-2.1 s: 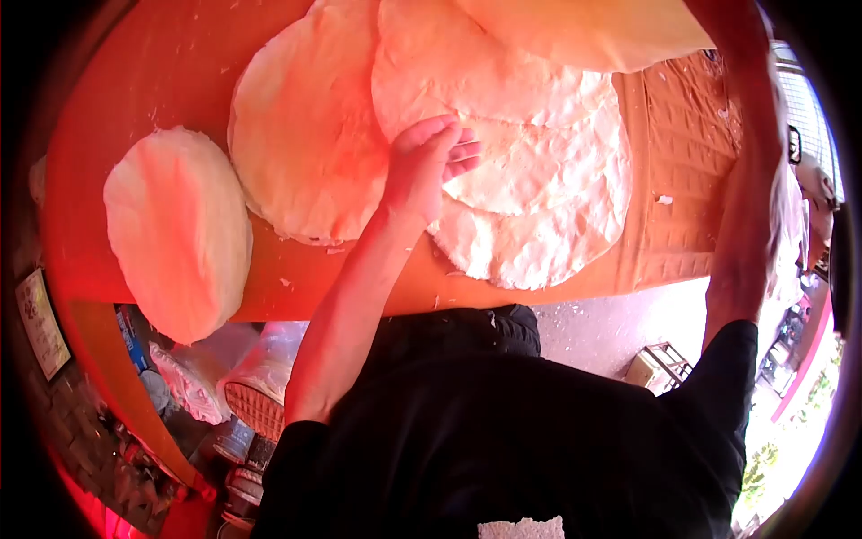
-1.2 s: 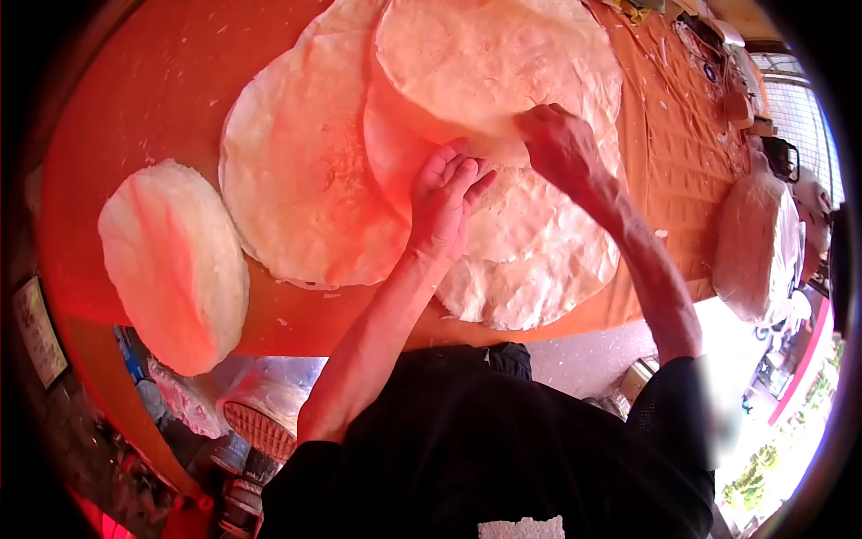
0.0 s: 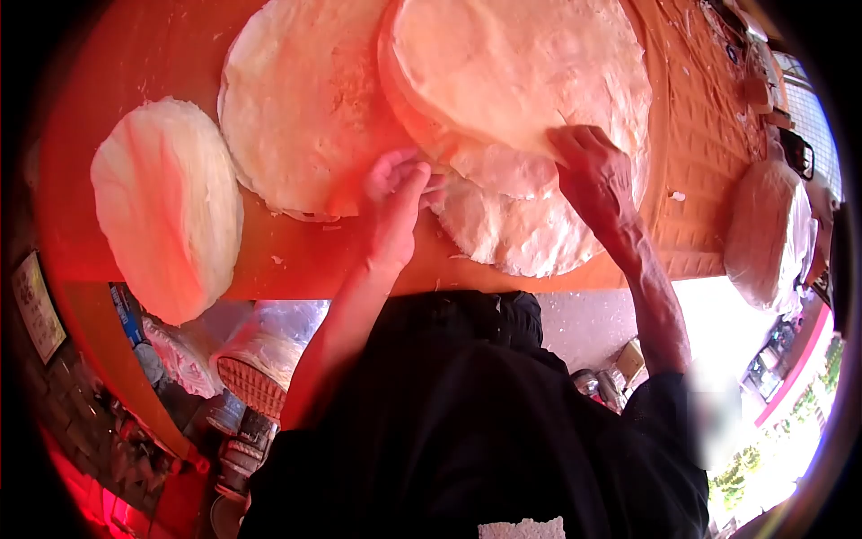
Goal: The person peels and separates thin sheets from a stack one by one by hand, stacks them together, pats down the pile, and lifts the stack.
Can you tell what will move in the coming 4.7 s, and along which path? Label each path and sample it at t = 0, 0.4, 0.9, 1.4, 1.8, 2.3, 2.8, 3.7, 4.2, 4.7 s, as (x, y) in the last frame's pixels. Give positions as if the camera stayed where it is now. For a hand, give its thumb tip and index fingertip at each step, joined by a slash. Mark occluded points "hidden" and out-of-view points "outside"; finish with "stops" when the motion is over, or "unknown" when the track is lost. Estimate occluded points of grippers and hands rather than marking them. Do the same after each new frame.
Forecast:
bunch of peeled round sheets: (512, 67) (504, 81) (506, 90) (517, 62) (728, 73) (613, 72) (521, 89) (506, 93) (523, 68) (651, 92)
wide pile of round thin sheets: (303, 105) (303, 105) (303, 105) (303, 105) (303, 105) (303, 105) (303, 105) (303, 105) (346, 117) (345, 95)
left hand: (422, 164)/(423, 153) (432, 160)/(425, 147) (455, 149)/(472, 148) (476, 113)/(495, 104) (478, 99)/(493, 92) (477, 112)/(485, 105) (455, 161)/(466, 160) (328, 231)/(324, 218) (300, 220)/(305, 208) (297, 166)/(301, 146)
right hand: (565, 150)/(555, 140) (546, 161)/(537, 151) (505, 182)/(517, 143) (572, 126)/(561, 122) unknown

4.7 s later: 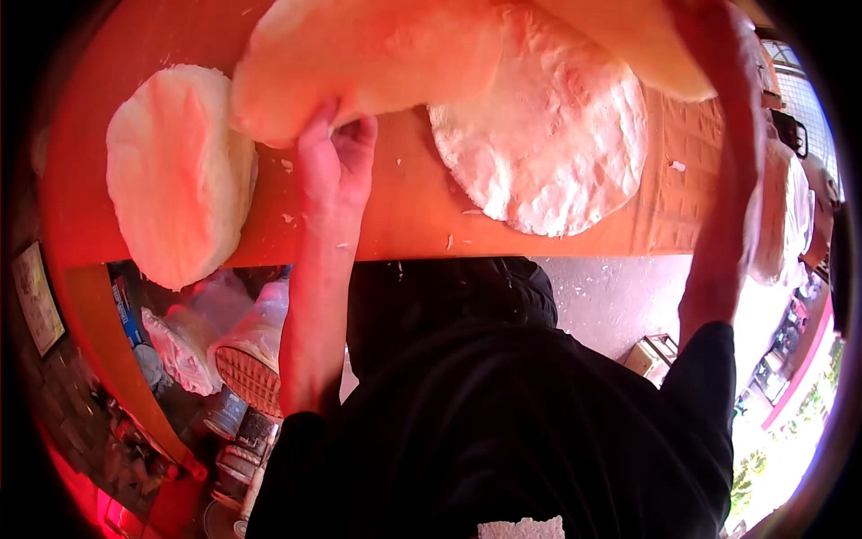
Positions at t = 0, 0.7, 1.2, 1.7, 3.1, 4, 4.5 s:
bunch of peeled round sheets: (633, 38) (495, 62) (442, 108) (422, 112) (415, 125) (339, 105) (266, 124)
wide pile of round thin sheets: (366, 57) (415, 155) (348, 171) (335, 153) hidden hidden hidden
left hand: (322, 100)/(327, 86) (342, 205)/(366, 177) (339, 188)/(351, 161) (380, 176)/(385, 154) (351, 222)/(384, 206) (263, 211)/(293, 173) (306, 179)/(351, 150)
right hand: outside/(682, 6) (557, 130)/(539, 122) (469, 191)/(468, 191) (397, 208)/(416, 174) (382, 238)/(398, 219) (530, 64)/(520, 60) (583, 48)/(580, 48)

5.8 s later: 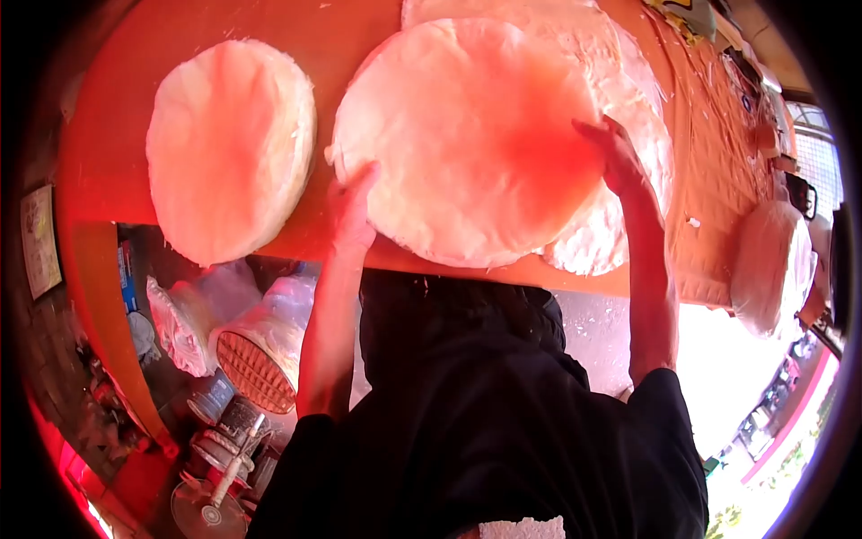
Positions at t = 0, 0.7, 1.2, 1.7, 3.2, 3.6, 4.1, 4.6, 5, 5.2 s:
bunch of peeled round sheets: (465, 141) (261, 132) (215, 163) (220, 166) hidden hidden hidden hidden hidden hidden
second bunch of peeled round sheets: (559, 24) (559, 24) (559, 24) (559, 24) (523, 81) (506, 108) (506, 116) (673, 117) (498, 120) (494, 124)
left hand: (376, 165)/(371, 152) (161, 165)/(163, 145) (158, 228)/(160, 222) (159, 215)/(163, 201) (477, 160)/(507, 158) (491, 175)/(504, 178) (477, 180)/(476, 176) (450, 180)/(446, 168) (418, 163)/(456, 155) (441, 180)/(455, 178)
right hand: (583, 124)/(569, 122) outside (264, 92)/(279, 79) (268, 81)/(271, 74) (563, 200)/(566, 201) (521, 216)/(531, 186) (522, 185)/(521, 177) (751, 84)/(748, 71) (498, 208)/(497, 204) (485, 223)/(486, 203)

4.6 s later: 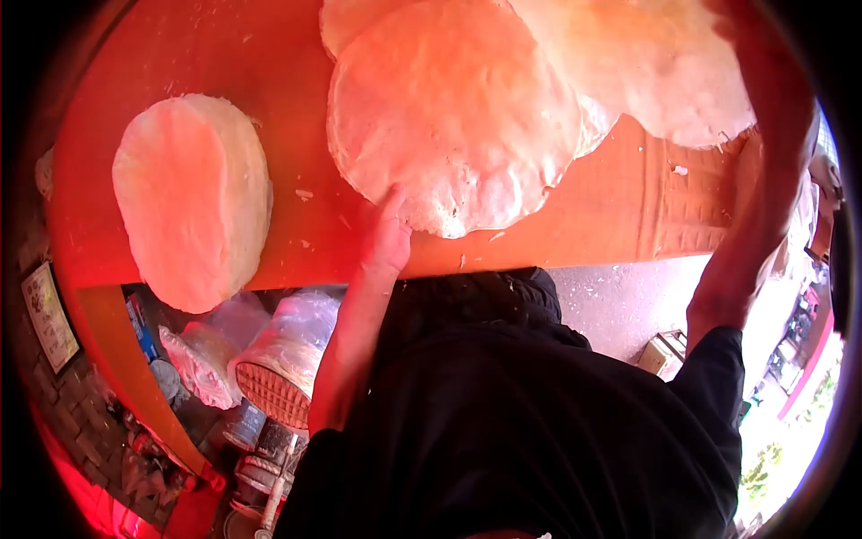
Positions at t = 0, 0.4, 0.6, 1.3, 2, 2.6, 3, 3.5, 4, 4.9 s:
second bunch of peeled round sheets: (640, 61) (444, 100) (441, 108) (438, 60) (434, 19) (432, 11) (429, 14) (466, 15) (429, 22) (416, 62)
left hand: (399, 184)/(396, 171) (351, 183)/(394, 160) (387, 188)/(403, 181) (372, 110)/(375, 102) (391, 83)/(397, 83) (377, 84)/(391, 83) (386, 89)/(394, 88) (407, 81)/(415, 85) (405, 75)/(420, 69) (377, 121)/(397, 114)
right hand: (704, 5)/outside (449, 205)/(447, 201) (440, 222)/(437, 202) outside (437, 67)/(437, 67) (466, 54)/(461, 48) (481, 49)/(481, 51) (474, 69)/(469, 67) (452, 90)/(438, 56) (483, 152)/(469, 102)

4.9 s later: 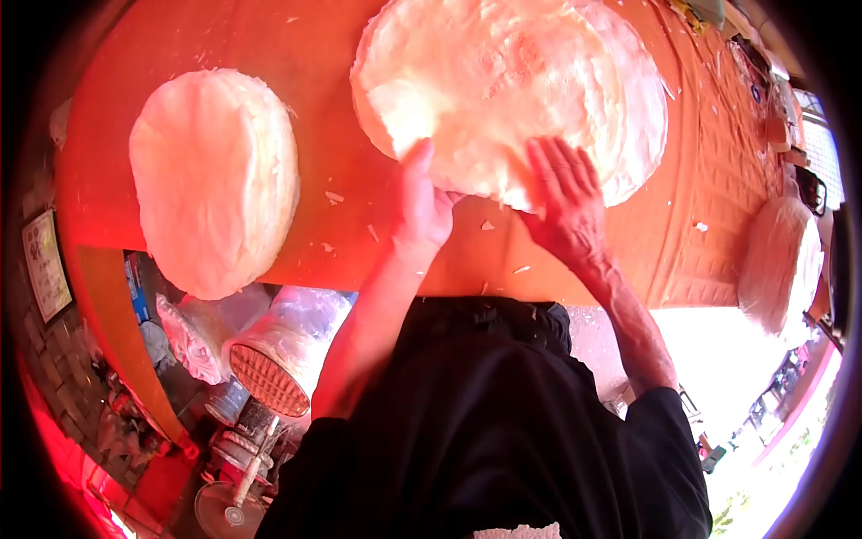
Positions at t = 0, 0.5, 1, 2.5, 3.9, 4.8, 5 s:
pile of wrinkled round sheets: (638, 115) (638, 115) (638, 115) (638, 115) (579, 154) hidden hidden
second bunch of peeled round sheets: (488, 94) (529, 85) (566, 79) (742, 122) (545, 103) (462, 125) (465, 119)
left hand: (427, 140)/(447, 133) (453, 140)/(457, 141) (497, 165)/(489, 161) (527, 141)/(523, 129) (458, 144)/(498, 136) (358, 167)/(359, 162) (361, 158)/(357, 160)
right hand: (528, 191)/(525, 140) (640, 30)/(633, 32) (591, 155)/(585, 146) (803, 136)/(803, 119) (548, 201)/(546, 194) (575, 112)/(577, 115) (573, 111)/(574, 113)

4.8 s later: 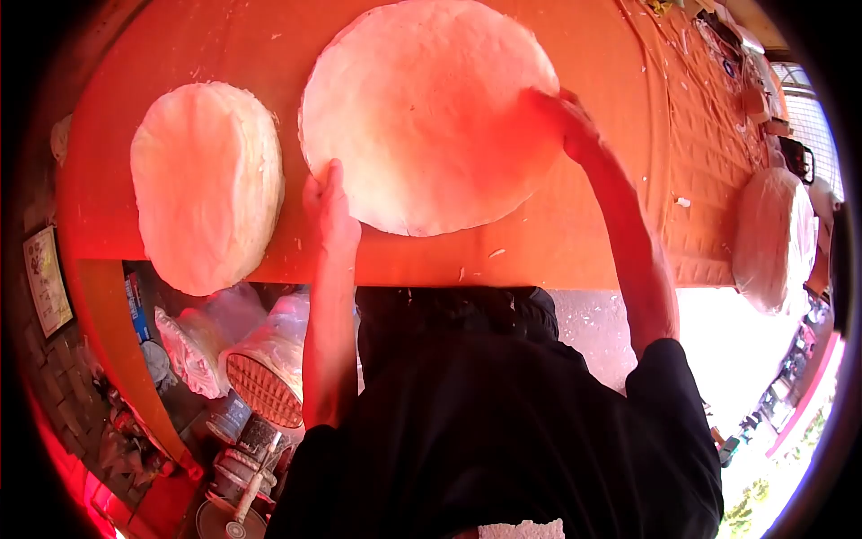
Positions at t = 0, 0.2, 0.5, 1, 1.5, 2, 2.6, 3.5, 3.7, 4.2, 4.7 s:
tall stack of round thin sheets: (206, 186) (206, 186) (206, 186) (206, 186) (206, 186) (206, 186) (206, 186) (256, 166) (255, 167) (247, 179) (258, 175)
second bunch of peeled round sheets: (428, 117) (431, 112) (423, 113) (224, 145) (192, 200) (182, 210) (190, 214) hidden hidden hidden hidden
left hand: (335, 161)/(336, 159) (338, 154)/(336, 158) (337, 156)/(335, 150) (162, 201)/(162, 190) (158, 269)/(159, 268) (139, 253)/(133, 247) (178, 195)/(160, 178) (161, 249)/(140, 234) (146, 250)/(137, 245) (160, 247)/(153, 241) (156, 245)/(155, 237)
right hand: (534, 95)/(539, 100) (533, 95)/(536, 98) (538, 91)/(537, 91) outside (216, 141)/(237, 117) (192, 138)/(194, 101) (202, 195)/(186, 164) (150, 163)/(136, 136) (134, 173)/(128, 148) (145, 170)/(149, 155) (146, 166)/(152, 148)

